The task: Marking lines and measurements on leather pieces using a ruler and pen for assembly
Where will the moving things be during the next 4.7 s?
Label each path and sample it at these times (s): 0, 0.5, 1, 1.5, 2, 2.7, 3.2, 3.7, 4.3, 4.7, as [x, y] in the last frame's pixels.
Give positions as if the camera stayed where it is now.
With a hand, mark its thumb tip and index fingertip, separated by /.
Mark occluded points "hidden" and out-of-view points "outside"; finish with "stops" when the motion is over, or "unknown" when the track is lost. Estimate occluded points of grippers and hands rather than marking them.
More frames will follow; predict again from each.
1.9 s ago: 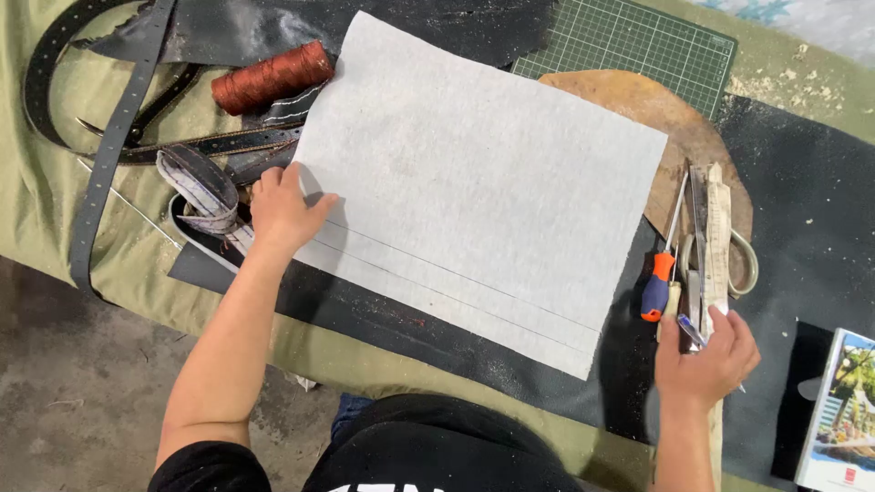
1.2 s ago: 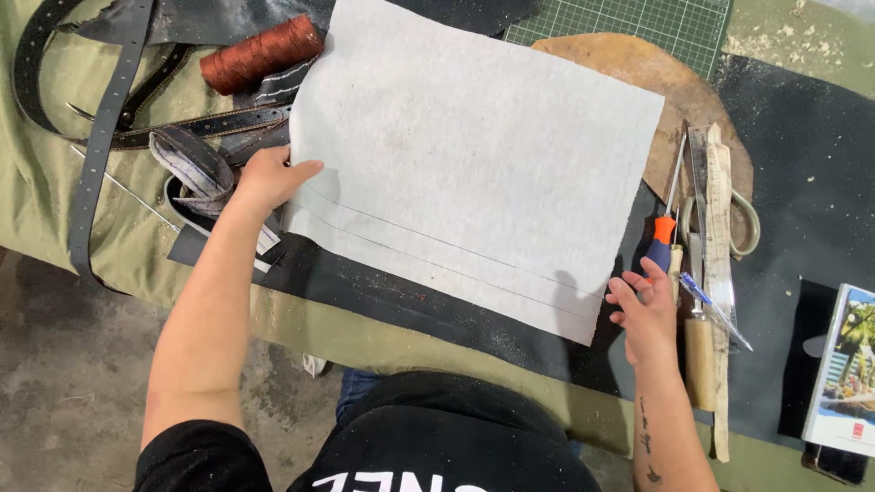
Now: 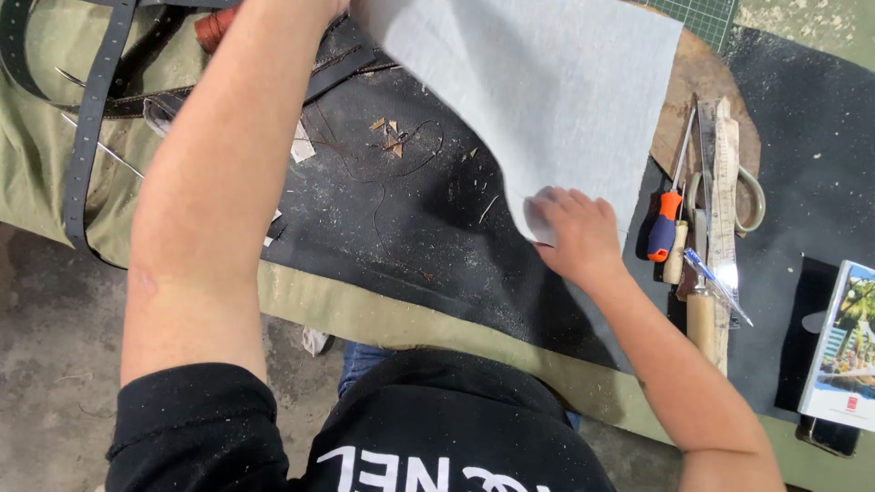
white fabric sheet with ruled lines: [554, 98] outside [472, 8] [484, 58] stops
white-backed strap with blue markings: [161, 113] [161, 113] [161, 113] [71, 177] outside [421, 137] [460, 144] [461, 149] [471, 153] [457, 154]
right hand: [537, 240]/[539, 201] [610, 49]/outside [500, 104]/[517, 58] [523, 174]/[529, 168] [526, 199]/[534, 160] [552, 225]/[558, 185] [628, 229]/[635, 195] [635, 219]/[635, 195] [633, 223]/[635, 192] [640, 218]/[644, 186]

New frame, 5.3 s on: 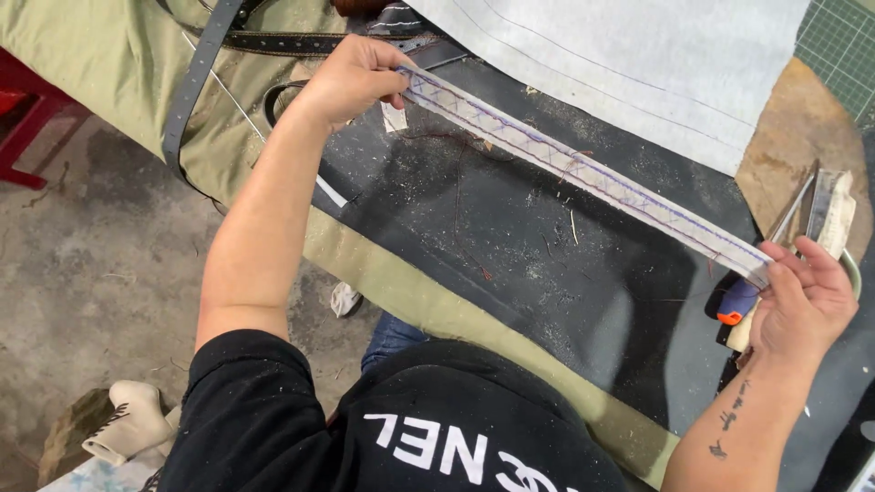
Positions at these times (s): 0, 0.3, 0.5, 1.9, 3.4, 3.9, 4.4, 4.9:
white fabric sheet with ruled lines: [643, 61] [643, 61] [643, 61] [643, 61] [643, 61] [643, 61] [610, 46] [598, 64]
white-backed strap with blue markings: [574, 168] [572, 173] [566, 181] [526, 175] [525, 179] [532, 174] stops
left hand: [406, 85]/[424, 84] [396, 82]/[427, 75] [394, 84]/[423, 76] [392, 86]/[398, 68] [385, 107]/[395, 90] [423, 45]/[414, 37] [441, 10]/[436, 28] [424, 30]/[404, 39]
right hand: [775, 261]/[797, 240] [768, 260]/[798, 239] [754, 257]/[780, 233] [684, 258]/[693, 235] [661, 261]/[686, 237] [735, 253]/[755, 240] [726, 180]/[730, 153] [720, 199]/[727, 188]

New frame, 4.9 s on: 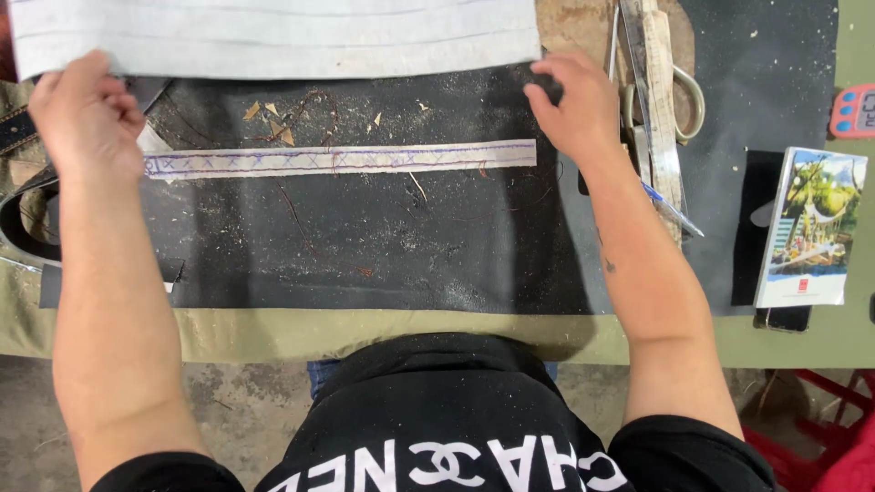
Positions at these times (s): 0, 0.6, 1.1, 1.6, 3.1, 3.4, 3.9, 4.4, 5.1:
white fabric sheet with ruled lines: [280, 30] [231, 80] [238, 51] stops
white-backed strap with blue markings: [339, 160] [339, 160] [339, 160] [335, 160] [359, 156] [351, 154] [200, 191] [207, 191] [201, 202]
clear plastic ruler: [656, 150] hidden hidden [664, 168] [603, 111] [626, 174] [536, 192] [523, 189] [574, 131]
beige leather strip: [660, 109] [660, 109] [660, 109] [660, 109] [625, 95] [618, 92] [647, 150] stops
left hand: [111, 59]/[92, 83] [82, 158]/[61, 156] [168, 148]/[115, 131] [161, 176]/[119, 160] [137, 185]/[144, 171] [141, 174]/[139, 174] outside [198, 184]/[169, 166] [263, 176]/[260, 163]
right hand: [535, 86]/[537, 71] [651, 135]/[675, 117] unknown

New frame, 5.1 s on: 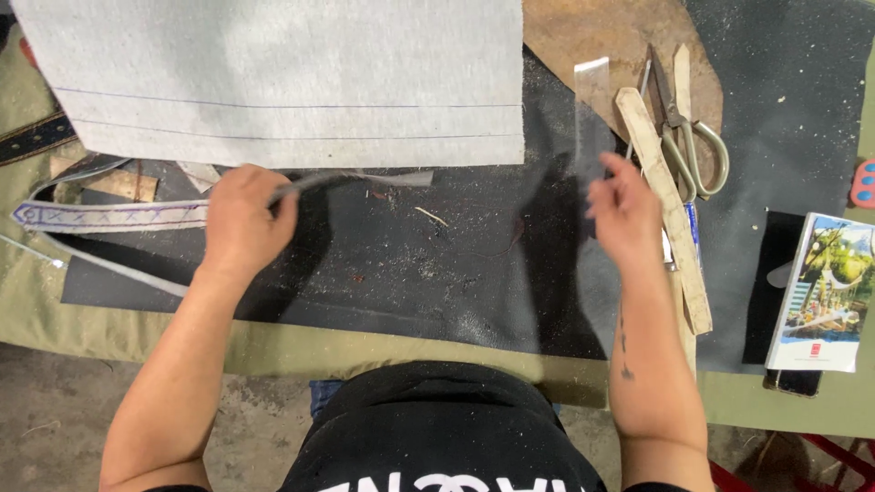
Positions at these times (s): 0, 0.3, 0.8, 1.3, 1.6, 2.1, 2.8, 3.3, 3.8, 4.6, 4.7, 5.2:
white-backed strap with blue markings: [226, 212] [248, 222] stops
clear plastic ruler: [599, 184] [559, 241] [543, 238] [544, 231] [547, 238] [729, 312] [621, 304] [573, 310] [564, 311] [569, 316] [593, 300] [587, 238]
left hand: [291, 196]/[290, 184] [409, 202]/[419, 186] [524, 231]/[522, 192] [512, 184]/[512, 129] [496, 161]/[505, 133] [458, 165]/[486, 143] [521, 269]/[536, 258] [564, 280]/[574, 257] [550, 270]/[556, 240] [525, 252]/[522, 246] [520, 253]/[515, 248] [536, 299]/[534, 286]
right hand: [595, 191]/[604, 160] [564, 233]/[572, 198] [542, 230]/[556, 196] [547, 226]/[558, 199] [535, 237]/[545, 219] [751, 334]/[737, 326] [599, 344]/[648, 298] [552, 372]/[593, 325] [549, 368]/[587, 324] [578, 353]/[593, 313] [657, 335]/[678, 322] [600, 228]/[589, 227]

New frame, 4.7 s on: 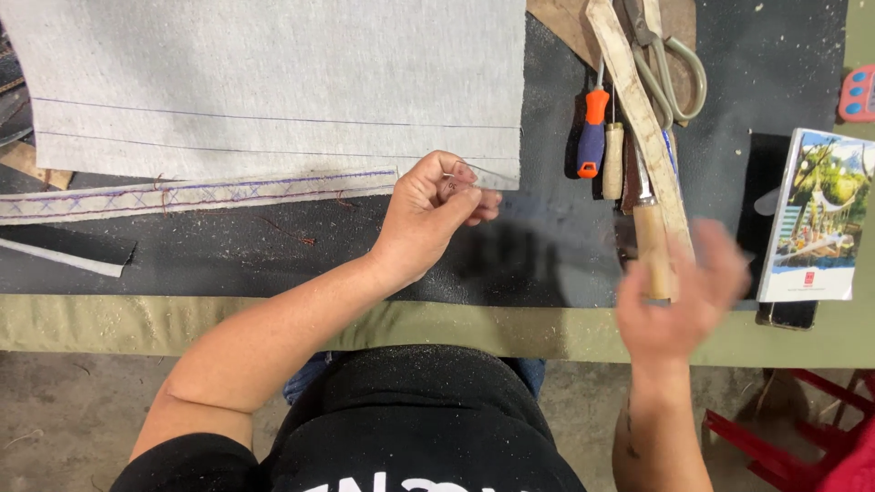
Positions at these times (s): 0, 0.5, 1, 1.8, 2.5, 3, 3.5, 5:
clear plastic ruler: [561, 232] [554, 170] [529, 117] [533, 117] [532, 112] [533, 113] [533, 115] [534, 107]
left hand: [477, 189]/[470, 183] [503, 244]/[500, 231] [494, 241]/[497, 227] [505, 234]/[513, 190] [505, 231]/[514, 187] [505, 231]/[514, 187] [506, 231]/[512, 187] [517, 227]/[515, 174]
right hand: [636, 269]/[656, 249] [567, 157]/[554, 156] [533, 118]/[529, 115] [542, 112]/[537, 100] [539, 112]/[541, 98] stops

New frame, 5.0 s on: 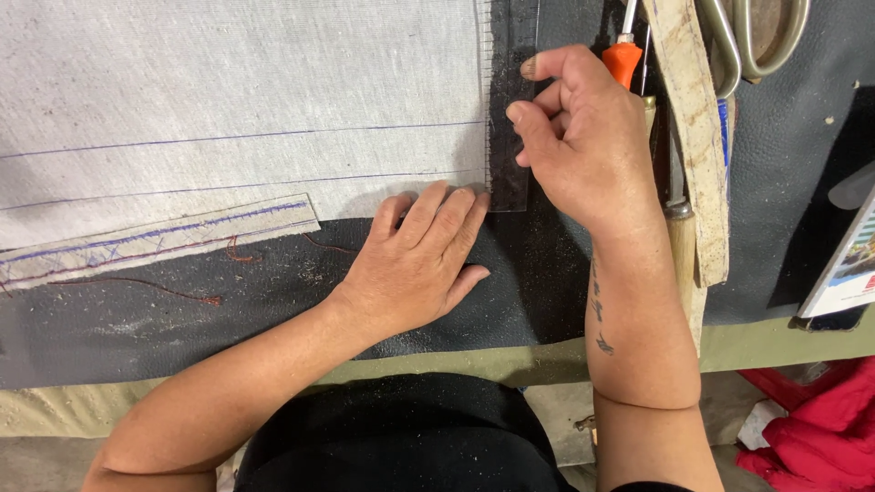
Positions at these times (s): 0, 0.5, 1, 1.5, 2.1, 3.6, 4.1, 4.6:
clear plastic ruler: [510, 89] [510, 87] [511, 86] [513, 120] [454, 327] [502, 308] [514, 291] [520, 276]
left hand: [488, 267]/[482, 199] [486, 268]/[481, 197] [485, 267]/[482, 197] [456, 244]/[416, 140] [394, 312]/[389, 261] [460, 213]/[464, 196] [474, 190]/[481, 170] [478, 178]/[486, 159]
right hand: [519, 105]/[527, 78] [518, 107]/[527, 77] [517, 106]/[526, 78] [521, 218]/[521, 198] [508, 389]/[511, 388] [489, 322]/[523, 282] [493, 300]/[535, 256] [494, 281]/[540, 238]

